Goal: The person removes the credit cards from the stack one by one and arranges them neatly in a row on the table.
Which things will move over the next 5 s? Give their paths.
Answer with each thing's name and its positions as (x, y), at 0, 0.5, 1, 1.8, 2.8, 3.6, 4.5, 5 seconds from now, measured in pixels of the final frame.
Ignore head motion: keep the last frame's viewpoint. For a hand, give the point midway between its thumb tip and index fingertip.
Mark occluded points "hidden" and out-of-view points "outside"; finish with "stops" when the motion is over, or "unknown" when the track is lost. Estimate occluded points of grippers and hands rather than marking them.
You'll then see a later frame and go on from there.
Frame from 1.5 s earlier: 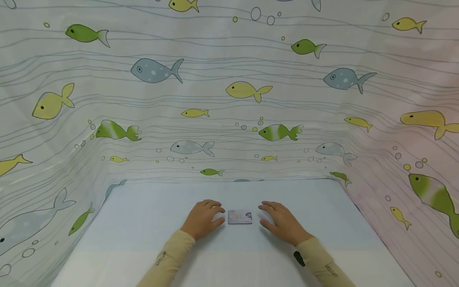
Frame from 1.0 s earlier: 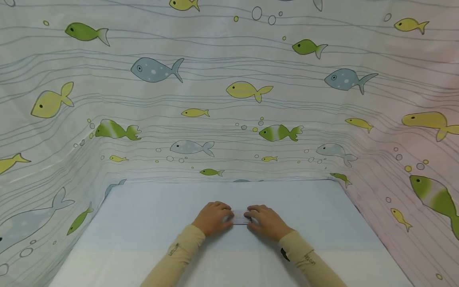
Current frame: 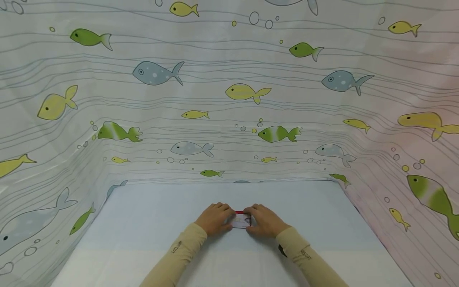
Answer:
pale lavender card: (240, 221) (240, 221) (239, 221) (227, 224) (181, 236) (163, 240) stops
left hand: (229, 221) (229, 221) (228, 221) (215, 226) (169, 238) (151, 243) stops
right hand: (241, 222) (241, 222) (240, 223) (227, 227) (181, 238) (164, 243) stops

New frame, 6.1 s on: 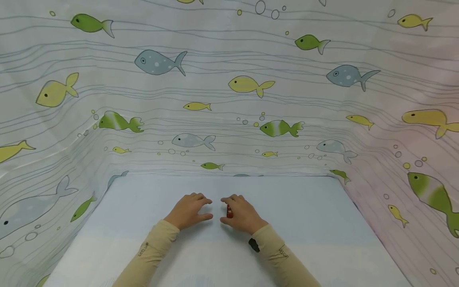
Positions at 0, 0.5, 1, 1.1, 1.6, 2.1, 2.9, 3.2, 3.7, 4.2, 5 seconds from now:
red VIP card: (230, 212) (230, 212) (239, 211) (239, 211) (239, 211) (239, 211) (235, 214) (228, 216) (218, 221) (205, 223) (193, 232)
left hand: (207, 211) (224, 211) (229, 213) (228, 213) (229, 213) (228, 213) (225, 214) (219, 216) (208, 222) (195, 225) (182, 233)
right hand: (216, 211) (236, 211) (241, 213) (241, 213) (241, 213) (240, 212) (236, 216) (229, 219) (219, 225) (207, 227) (195, 235)

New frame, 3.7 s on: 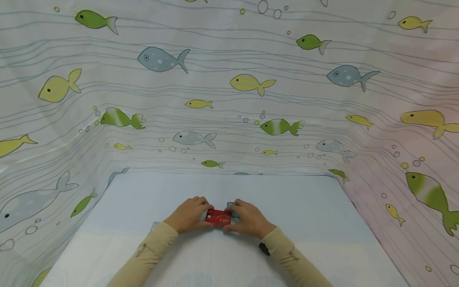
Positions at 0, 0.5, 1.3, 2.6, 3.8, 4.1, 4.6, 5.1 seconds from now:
red VIP card: (219, 218) (207, 219) (195, 227) (194, 229) (198, 232) stops
left hand: (208, 219) (196, 222) (182, 230) (179, 231) (189, 221) (197, 219) (210, 211) (221, 210)
right hand: (219, 222) (208, 224) (196, 232) (194, 232) (203, 224) (209, 223) (223, 217) (237, 212)

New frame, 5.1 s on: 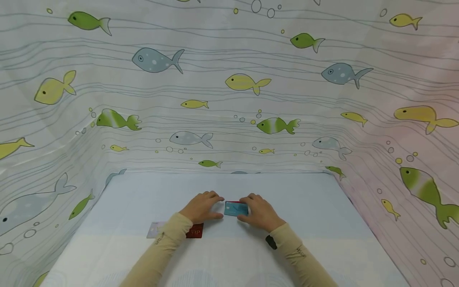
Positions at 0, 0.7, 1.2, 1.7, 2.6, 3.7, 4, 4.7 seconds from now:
blue VIP card: (236, 209) (236, 209) (236, 208) (235, 208) (235, 210) (224, 227) (220, 228) (218, 229)
left hand: (219, 209) (227, 209) (227, 209) (227, 210) (225, 211) (212, 228) (209, 230) (207, 231)
right hand: (235, 211) (238, 211) (237, 211) (238, 211) (235, 214) (223, 230) (220, 232) (219, 232)

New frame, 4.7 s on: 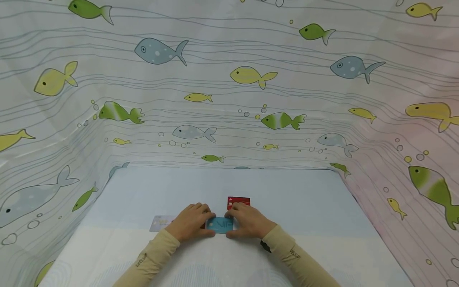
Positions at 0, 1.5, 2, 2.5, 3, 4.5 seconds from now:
left hand: (210, 227) (220, 209) (226, 204) stops
right hand: (222, 228) (236, 212) (243, 208) stops

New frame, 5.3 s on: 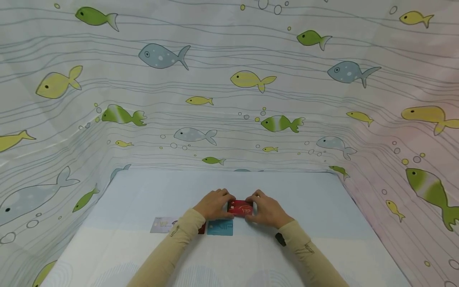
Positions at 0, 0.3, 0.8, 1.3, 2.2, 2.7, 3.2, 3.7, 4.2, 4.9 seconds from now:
red VIP card: (240, 208) (240, 207) (241, 212) (246, 218) (247, 227) stops
left hand: (230, 209) (231, 209) (231, 213) (235, 219) (236, 229) (236, 230) (236, 230) (236, 230) (235, 223) (227, 206)
right hand: (241, 211) (242, 211) (243, 215) (248, 221) (248, 230) (249, 230) (249, 230) (248, 230) (249, 225) (247, 213)

